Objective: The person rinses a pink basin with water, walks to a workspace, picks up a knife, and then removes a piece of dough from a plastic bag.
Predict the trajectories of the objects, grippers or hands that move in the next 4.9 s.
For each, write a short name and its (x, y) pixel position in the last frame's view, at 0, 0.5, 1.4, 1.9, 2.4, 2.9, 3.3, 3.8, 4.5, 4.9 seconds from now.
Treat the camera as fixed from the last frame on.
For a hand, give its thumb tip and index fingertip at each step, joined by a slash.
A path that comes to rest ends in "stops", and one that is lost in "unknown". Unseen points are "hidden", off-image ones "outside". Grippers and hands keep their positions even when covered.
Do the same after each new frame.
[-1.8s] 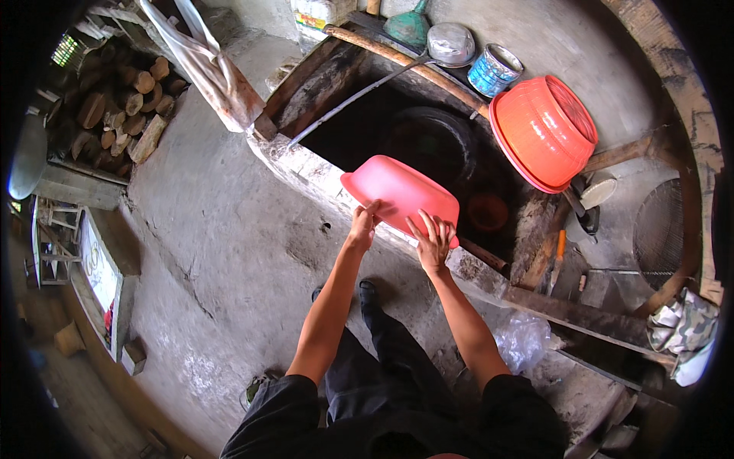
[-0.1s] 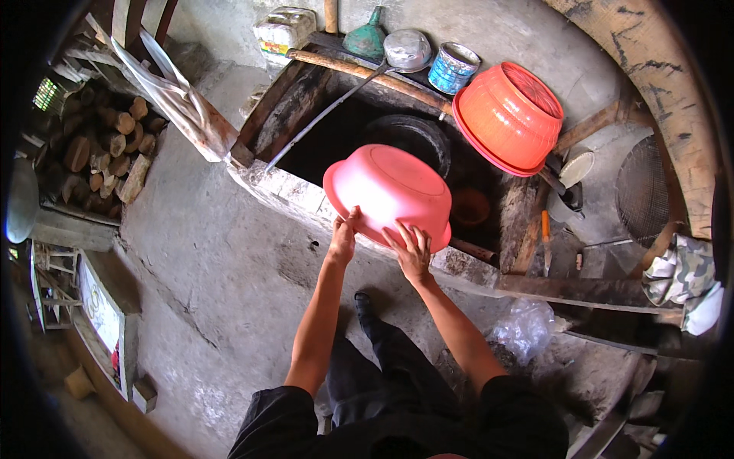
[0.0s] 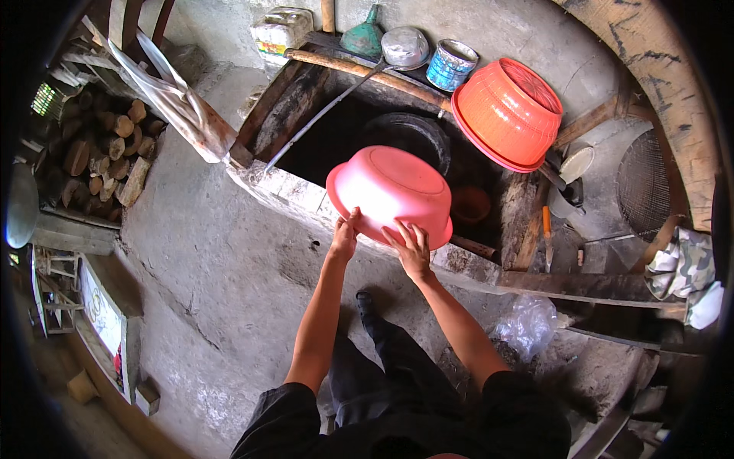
pink plastic basin: (390, 196) (378, 181) (153, 350) (139, 379) (139, 416) (131, 440) (140, 438) (119, 436) (80, 392) (73, 375)
left hand: (354, 211)/(359, 211) (347, 206)/(352, 202) (163, 366)/(164, 391) (150, 394)/(154, 408) (168, 411)/(176, 425) (153, 435)/(151, 433) (156, 445)/(152, 443) (134, 448)/(131, 447) (97, 414)/(94, 412) (87, 398)/(83, 394)
right hand: (403, 249)/(384, 234) (405, 237)/(386, 227) (176, 320)/(163, 339) (137, 346)/(134, 360) (120, 376)/(116, 374) (112, 411)/(109, 407) (135, 425)/(135, 427) (118, 425)/(120, 430) (88, 396)/(88, 399) (81, 382)/(79, 383)

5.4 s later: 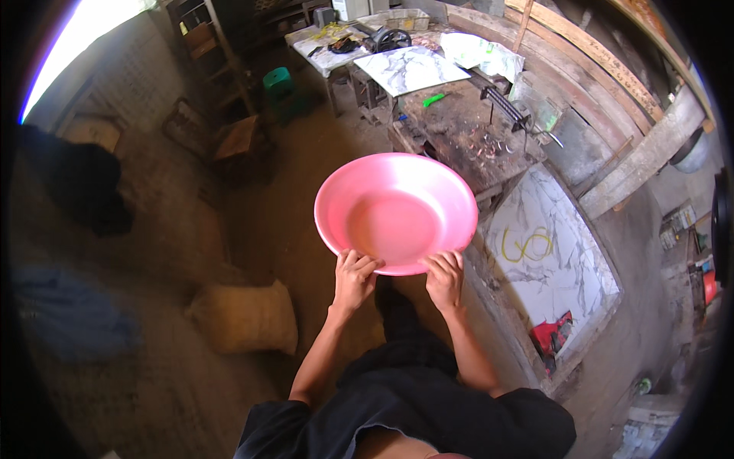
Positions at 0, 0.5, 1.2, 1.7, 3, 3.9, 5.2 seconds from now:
pink plastic basin: (396, 213) (402, 115) (456, 141) (448, 137) (448, 121) stops
green utility knife: (434, 100) (434, 100) (434, 100) (434, 100) (434, 100) (407, 63) (366, 51)
left hand: (371, 277)/(381, 268) (377, 203)/(388, 195) (409, 204)/(426, 197) (395, 201)/(413, 190) (408, 155)/(411, 157) (398, 122)/(409, 121) (373, 93)/(387, 105)
right hand: (431, 271)/(425, 267) (432, 215)/(426, 208) (426, 250)/(428, 239) (398, 233)/(412, 220) (444, 211)/(466, 214) (414, 122)/(411, 128) (375, 110)/(388, 103)

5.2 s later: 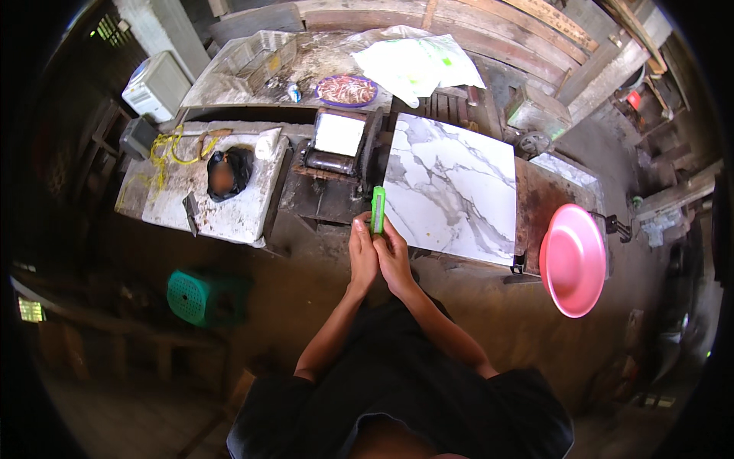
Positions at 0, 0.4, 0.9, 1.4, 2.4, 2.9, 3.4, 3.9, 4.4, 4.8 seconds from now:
green utility knife: (377, 210) (448, 195) (529, 199) stops
black plastic bag: (228, 173) (228, 173) (228, 173) (228, 173) (228, 173) (228, 173) (228, 167) (228, 176) (230, 180) (224, 145)
left hand: (357, 224)/(372, 218) (398, 226)/(395, 213) (439, 238)/(439, 233) (377, 241)/(381, 244) (271, 271)/(273, 268) (270, 239)/(260, 241) (247, 207)/(247, 208) (251, 186)/(253, 187) (241, 198)/(238, 198) (245, 157)/(244, 155)
right hand: (374, 240)/(374, 215) (435, 225)/(442, 209) (475, 249)/(481, 237) (400, 235)/(400, 232) (305, 244)/(302, 237) (301, 235)/(309, 221) (310, 192)/(317, 188) (299, 209)/(314, 200) (299, 192)/(307, 186) (297, 163)/(302, 153)

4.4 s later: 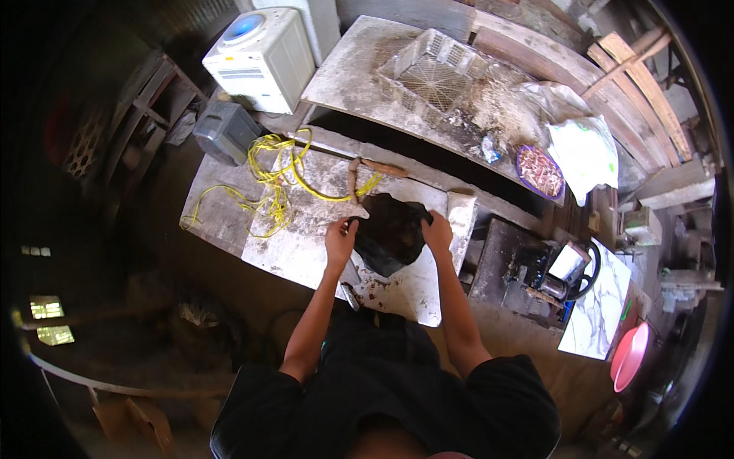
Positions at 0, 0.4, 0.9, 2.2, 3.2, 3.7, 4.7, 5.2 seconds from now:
black plastic bag: (390, 233) (400, 196) (406, 191) stops
steel cleaver: (349, 285) (349, 285) (349, 285) (384, 221) (556, 321) (568, 352) (571, 276) (585, 272)
left hand: (358, 224)/(350, 220) (371, 177)/(365, 172) (356, 241)/(355, 234) (365, 253)/(375, 256) (500, 320)/(503, 313) (527, 346)/(526, 344) (529, 301)/(527, 296) (544, 303)/(541, 301)
right hand: (421, 226)/(428, 218) (432, 199)/(439, 188) (418, 225)/(424, 210) (400, 265)/(400, 256) (504, 338)/(526, 325) (526, 355)/(542, 349) (545, 295)/(557, 282) (553, 294)/(556, 294)

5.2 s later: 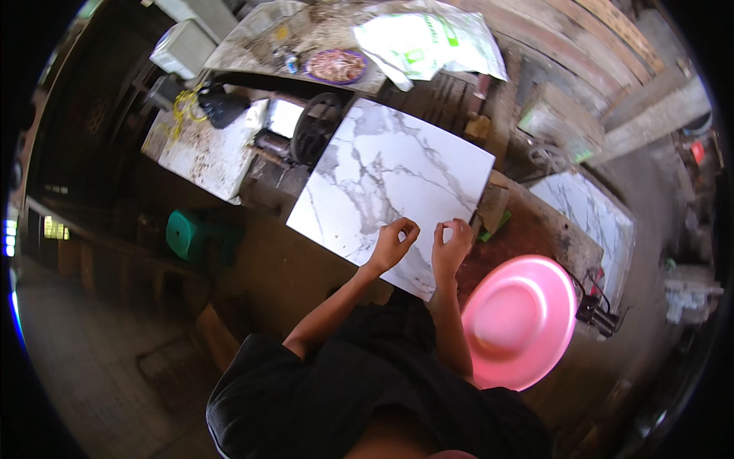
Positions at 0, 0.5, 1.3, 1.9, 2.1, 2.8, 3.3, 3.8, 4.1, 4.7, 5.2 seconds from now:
left hand: (417, 234)/(415, 232) (333, 245)/(334, 245) (236, 232)/(237, 232) (214, 196)/(214, 197) (196, 183)/(196, 183) (154, 156)/(156, 156) (185, 115)/(188, 115) (226, 103)/(230, 95) (233, 117)/(242, 99) (227, 122)/(235, 104) (227, 118)/(232, 105)
right hand: (441, 231)/(446, 231) (356, 231)/(359, 228) (263, 196)/(266, 193) (244, 171)/(245, 168) (227, 161)/(229, 159) (191, 137)/(193, 132) (196, 125)/(199, 120) (225, 111)/(233, 102) (239, 118)/(248, 102) (235, 124)/(242, 107) (234, 117)/(240, 106)

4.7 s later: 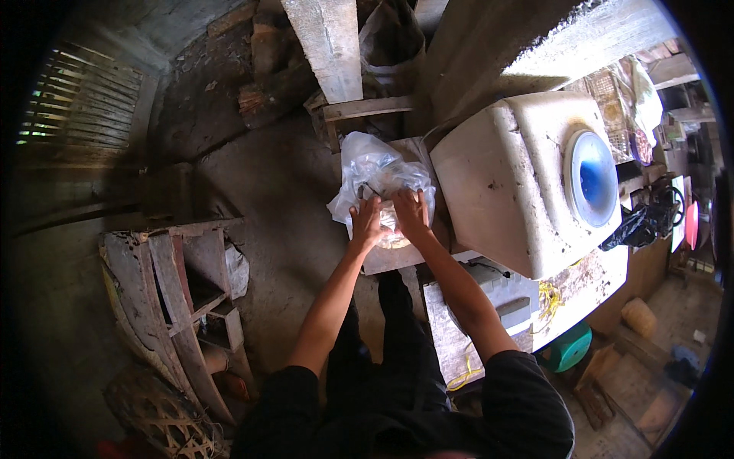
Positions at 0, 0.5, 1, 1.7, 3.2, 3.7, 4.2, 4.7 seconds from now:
lump of pale dough: (391, 226) (394, 234) (404, 274) (485, 417) outside hidden (654, 404) (676, 366)
clear plastic bag: (391, 220) (395, 230) (407, 274) (490, 417) outside hidden (653, 406) (674, 372)
left hand: (390, 236)/(380, 205) (387, 230)/(380, 210) (392, 209)/(391, 184) (400, 236)/(402, 207) (488, 364)/(515, 341) (544, 360)/(548, 337) (596, 318)/(597, 298) (617, 273)/(614, 279)
right hand: (399, 229)/(394, 202) (393, 222)/(393, 203) (409, 216)/(419, 200) (423, 262)/(437, 247) (516, 363)/(510, 356) (556, 366)/(550, 358) (606, 343)/(603, 335) (622, 318)/(623, 310)

